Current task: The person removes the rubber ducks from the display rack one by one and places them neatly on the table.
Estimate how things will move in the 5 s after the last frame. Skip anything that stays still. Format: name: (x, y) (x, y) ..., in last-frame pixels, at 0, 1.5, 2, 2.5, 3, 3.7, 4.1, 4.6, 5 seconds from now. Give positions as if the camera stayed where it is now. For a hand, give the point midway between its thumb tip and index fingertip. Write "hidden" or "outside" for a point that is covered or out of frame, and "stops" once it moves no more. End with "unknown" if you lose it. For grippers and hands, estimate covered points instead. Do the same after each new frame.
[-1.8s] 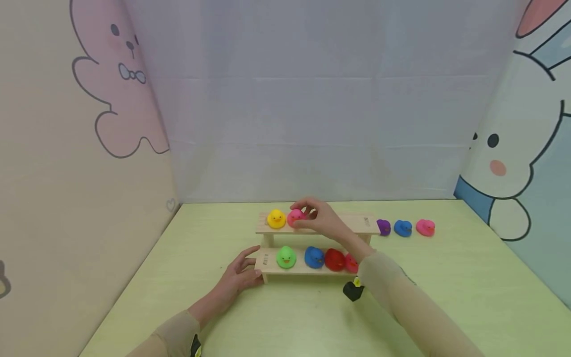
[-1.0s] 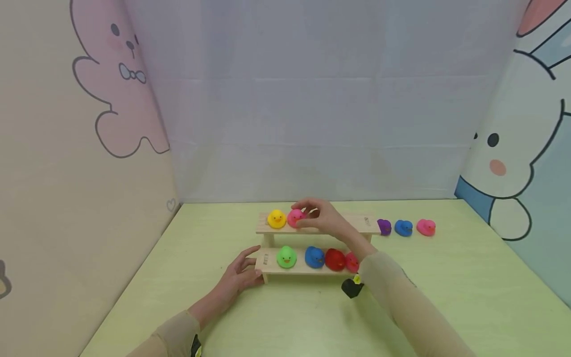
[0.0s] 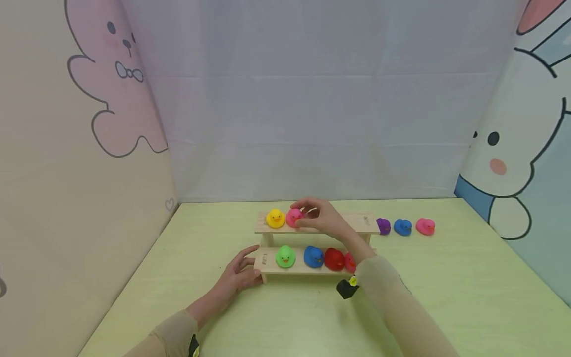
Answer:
pink rubber duck: (294, 217) (335, 214) (355, 211) (376, 211) (388, 213) (390, 228) (390, 237) (389, 245) (389, 249)
right hand: (292, 216) (335, 212) (358, 210) (379, 210) (391, 213) (393, 227) (393, 237) (393, 244) (391, 249)

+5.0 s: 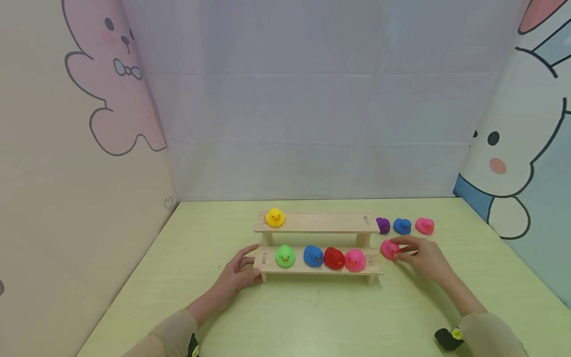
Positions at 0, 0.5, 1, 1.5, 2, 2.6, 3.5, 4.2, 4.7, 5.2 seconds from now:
right hand: (391, 249) (390, 249) (390, 249) (389, 249) (391, 237) (370, 202) (302, 198) (273, 210) stops

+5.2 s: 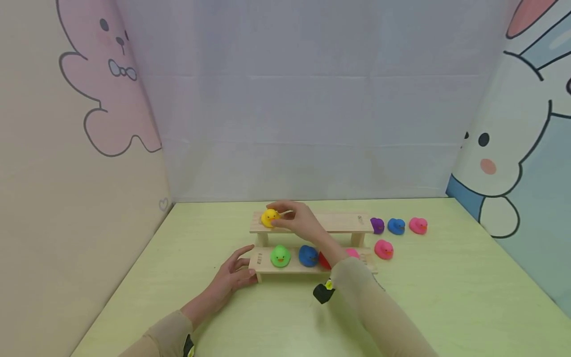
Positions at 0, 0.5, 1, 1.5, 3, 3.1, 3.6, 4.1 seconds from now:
yellow rubber duck: (269, 218) (270, 218) (270, 217) (279, 215) (362, 195) (366, 197) (390, 211) (404, 235)
right hand: (268, 214) (268, 214) (269, 213) (277, 212) (364, 194) (369, 195) (392, 210) (406, 235)

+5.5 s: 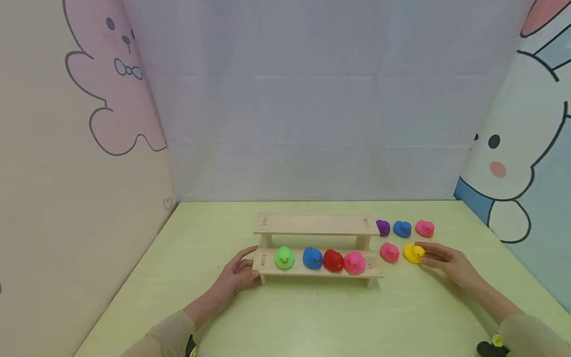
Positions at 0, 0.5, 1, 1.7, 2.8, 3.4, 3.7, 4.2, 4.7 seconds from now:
pink rubber duck: (354, 263) (354, 263) (354, 263) (354, 263) (354, 262) (354, 263) (357, 262) (373, 251) (395, 242)
right hand: (417, 250) (419, 250) (418, 247) (393, 243) (354, 258) (350, 261) (356, 261) (376, 253) (399, 247)

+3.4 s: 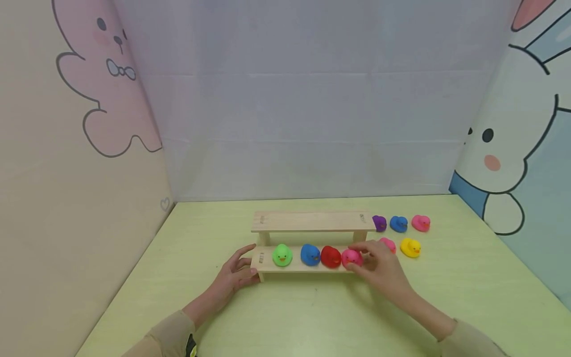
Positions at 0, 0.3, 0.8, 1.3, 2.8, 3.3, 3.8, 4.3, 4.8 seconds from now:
pink rubber duck: (352, 259) (354, 258) (370, 247) (391, 238) (435, 233) (435, 240) (430, 255) stops
right hand: (347, 257) (353, 257) (373, 249) (395, 242) (438, 235) (437, 240) (436, 248) (423, 251) (426, 254)

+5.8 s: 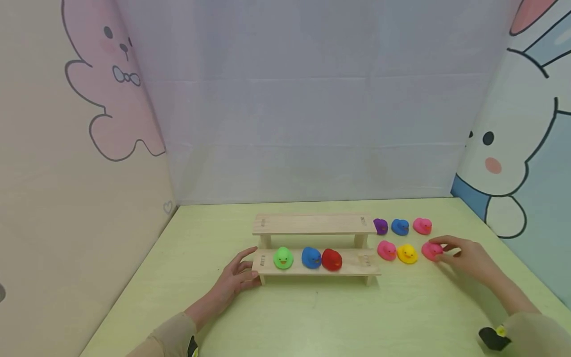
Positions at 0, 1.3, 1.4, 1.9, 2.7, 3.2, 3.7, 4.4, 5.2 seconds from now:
right hand: (431, 251) (406, 249) (406, 249) (407, 251) (409, 250) (409, 250) (409, 249) (404, 238) (378, 232)

